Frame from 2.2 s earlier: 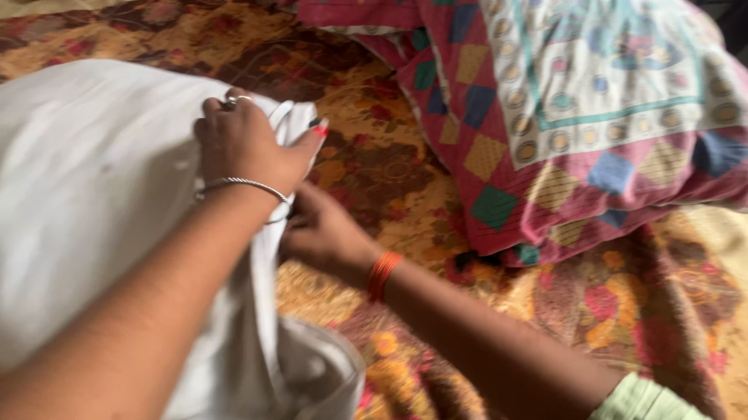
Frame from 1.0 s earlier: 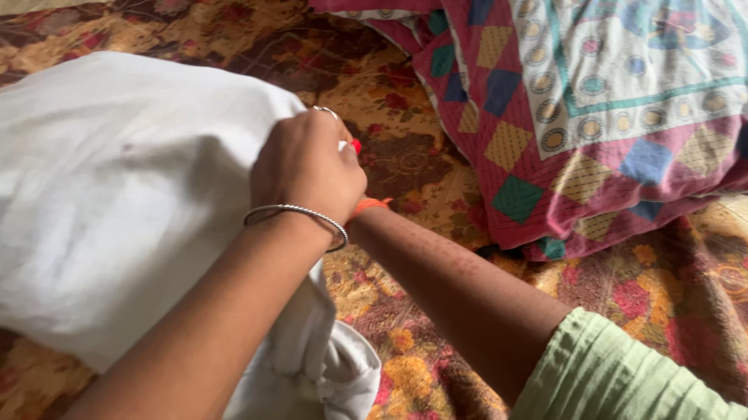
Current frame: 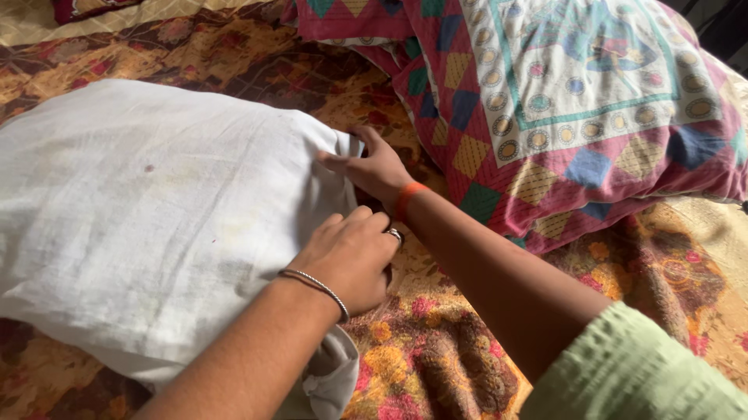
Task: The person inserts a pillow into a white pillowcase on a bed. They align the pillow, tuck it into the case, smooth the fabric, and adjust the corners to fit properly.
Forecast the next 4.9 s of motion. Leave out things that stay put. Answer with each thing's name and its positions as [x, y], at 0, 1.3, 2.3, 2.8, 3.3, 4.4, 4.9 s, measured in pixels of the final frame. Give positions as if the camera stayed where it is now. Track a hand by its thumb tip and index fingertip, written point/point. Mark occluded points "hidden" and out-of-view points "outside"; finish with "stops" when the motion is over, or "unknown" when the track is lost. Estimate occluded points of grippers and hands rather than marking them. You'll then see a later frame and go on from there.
pillow in white floral pillowcase: [146, 216] [147, 240] [179, 211] [156, 232] [148, 231] [160, 223] [147, 223]
left hand: [380, 275]/[380, 258] [149, 226]/[132, 170] [2, 236]/[21, 248] outside outside [47, 244]/[89, 238] outside/[27, 223]
right hand: [327, 162]/[351, 129] [234, 215]/[218, 169] [169, 343]/[154, 335] [106, 354]/[100, 302] [109, 356]/[107, 288] [64, 276]/[95, 263] [191, 372]/[191, 277]

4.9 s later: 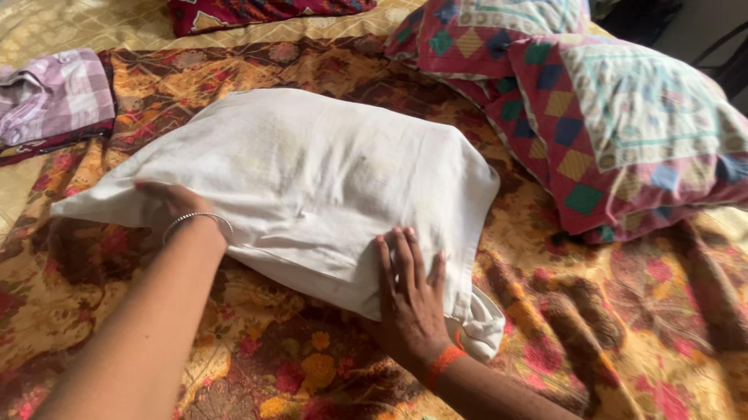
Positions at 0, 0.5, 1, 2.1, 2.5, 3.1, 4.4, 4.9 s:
pillow in white floral pillowcase: [310, 198] [314, 183] [297, 165] [293, 179] [290, 165] [283, 172] [252, 197] [255, 193]
left hand: [150, 168]/[169, 197] [218, 175]/[221, 183] [157, 86]/[152, 96] [238, 207]/[220, 157] [253, 252]/[216, 194] [206, 277]/[175, 227] [83, 301]/[82, 268] [149, 209]/[118, 199]
right hand: [357, 320]/[384, 233] [418, 265]/[387, 224] [443, 158]/[431, 86] [419, 106]/[400, 57] [400, 121]/[376, 85] [378, 240]/[347, 203] [435, 250]/[418, 227] [382, 178]/[425, 160]

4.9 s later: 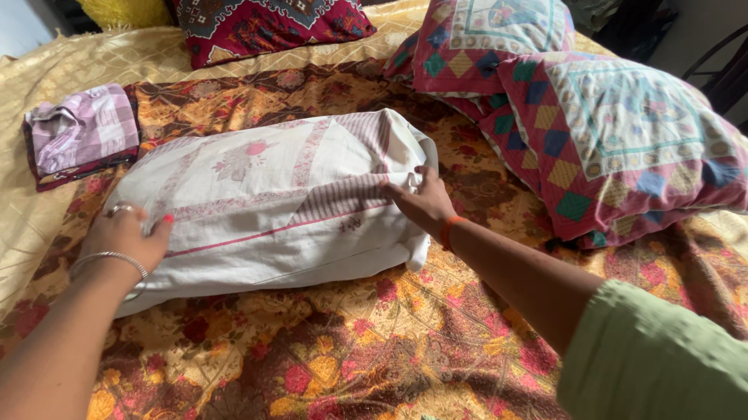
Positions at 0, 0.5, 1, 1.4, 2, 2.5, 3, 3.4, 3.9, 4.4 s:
pillow in white floral pillowcase: [263, 204] [250, 207] [260, 209] [274, 222] [267, 236] [283, 226] [277, 223] [268, 226] [270, 223] [273, 222]
left hand: [168, 221]/[141, 214] [204, 218]/[162, 197] [211, 225]/[173, 198] [247, 217]/[226, 223] [434, 182]/[419, 195] [428, 171]/[401, 173] [418, 163]/[400, 184] [390, 171]/[377, 189] [387, 176]/[355, 180] [416, 238]/[397, 176]
right hand: [379, 187]/[421, 169] [379, 179]/[401, 186] [389, 199]/[415, 217] [397, 228]/[416, 243] [455, 130]/[443, 134] [512, 85]/[517, 92] [436, 215]/[432, 216] [406, 222]/[410, 232] [418, 223]/[420, 225] [414, 202]/[416, 211]

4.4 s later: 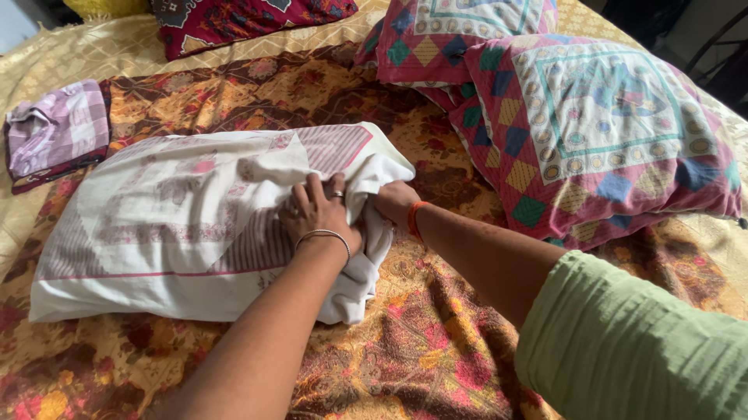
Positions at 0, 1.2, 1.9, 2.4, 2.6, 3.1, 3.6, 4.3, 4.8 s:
pillow in white floral pillowcase: [210, 222] [221, 225] [225, 224] [226, 230] [229, 229] [241, 221] [251, 222] [235, 220] [232, 231]
left hand: [353, 239]/[336, 174] [418, 229]/[421, 213] [396, 274]/[378, 253] [381, 265]/[379, 232] [391, 249]/[419, 226] [403, 254]/[413, 247] [418, 272]/[411, 255] [396, 238]/[403, 220] [397, 250]/[400, 223]
right hand: [371, 197]/[376, 205] [446, 147]/[419, 164] [464, 147]/[457, 156] [461, 142]/[455, 151] [462, 142]/[455, 150] [469, 142]/[462, 149] [471, 137]/[465, 145] [471, 135]/[463, 142] [479, 131]/[473, 138]

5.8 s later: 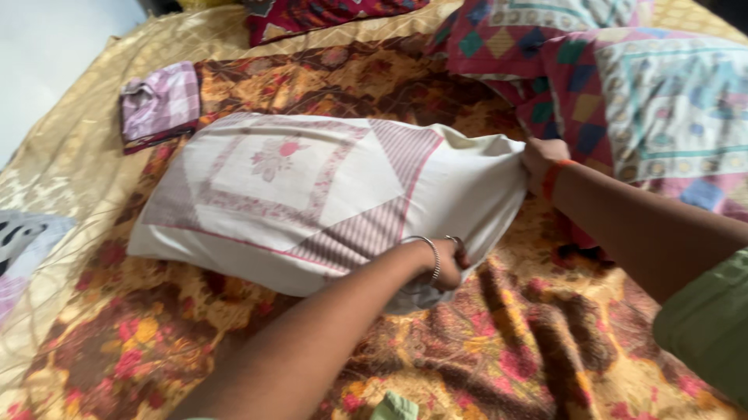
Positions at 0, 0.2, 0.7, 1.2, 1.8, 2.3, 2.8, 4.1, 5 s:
pillow in white floral pillowcase: [310, 204] [308, 201] [299, 204] [294, 196] [292, 197] [284, 201] [302, 197] [306, 203] [310, 207]
left hand: [451, 284]/[463, 269] [451, 287]/[455, 277] [438, 305]/[439, 253] [420, 215]/[414, 159] [413, 242]/[402, 182] [413, 237]/[404, 176] [337, 191]/[320, 152] [248, 182]/[227, 154] [360, 143]/[353, 123]
right hand: [531, 145]/[529, 153] [522, 156]/[522, 164] [493, 153]/[491, 151] [495, 170]/[486, 165] [459, 172]/[467, 123] [423, 172]/[440, 178] [466, 155]/[477, 153] [316, 168]/[333, 141] [328, 181]/[342, 154]

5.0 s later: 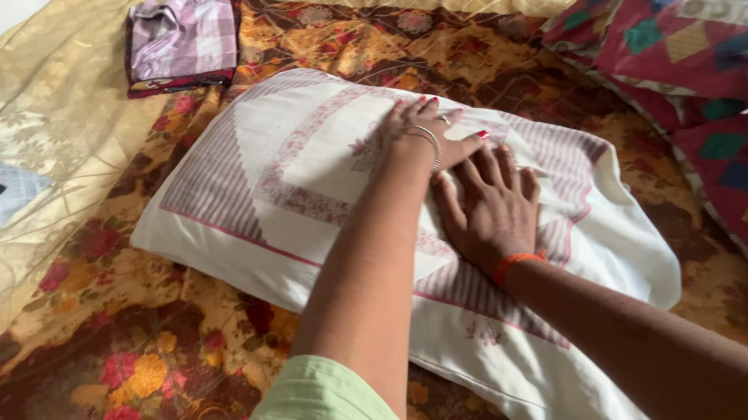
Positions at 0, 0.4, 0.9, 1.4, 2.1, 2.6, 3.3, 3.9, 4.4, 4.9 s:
pillow in white floral pillowcase: [397, 216] [413, 218] [412, 216] [413, 213] [413, 216] [395, 214] [413, 208] [421, 220] [428, 218] [411, 214]
left hand: [483, 139]/[461, 109] [349, 126]/[320, 95] [423, 153]/[381, 129] [351, 156]/[347, 118] [421, 143]/[398, 111] [410, 110]/[388, 88] [251, 163]/[211, 138] [261, 198]/[199, 182] [355, 176]/[337, 140] [345, 188]/[326, 143]
right hand: [445, 188]/[463, 151] [448, 184]/[461, 144] [453, 182]/[463, 143] [452, 176]/[464, 139] [453, 180]/[466, 143] [448, 184]/[456, 146] [462, 182]/[471, 144] [525, 281]/[527, 229] [410, 248]/[402, 199] [480, 286]/[474, 228]

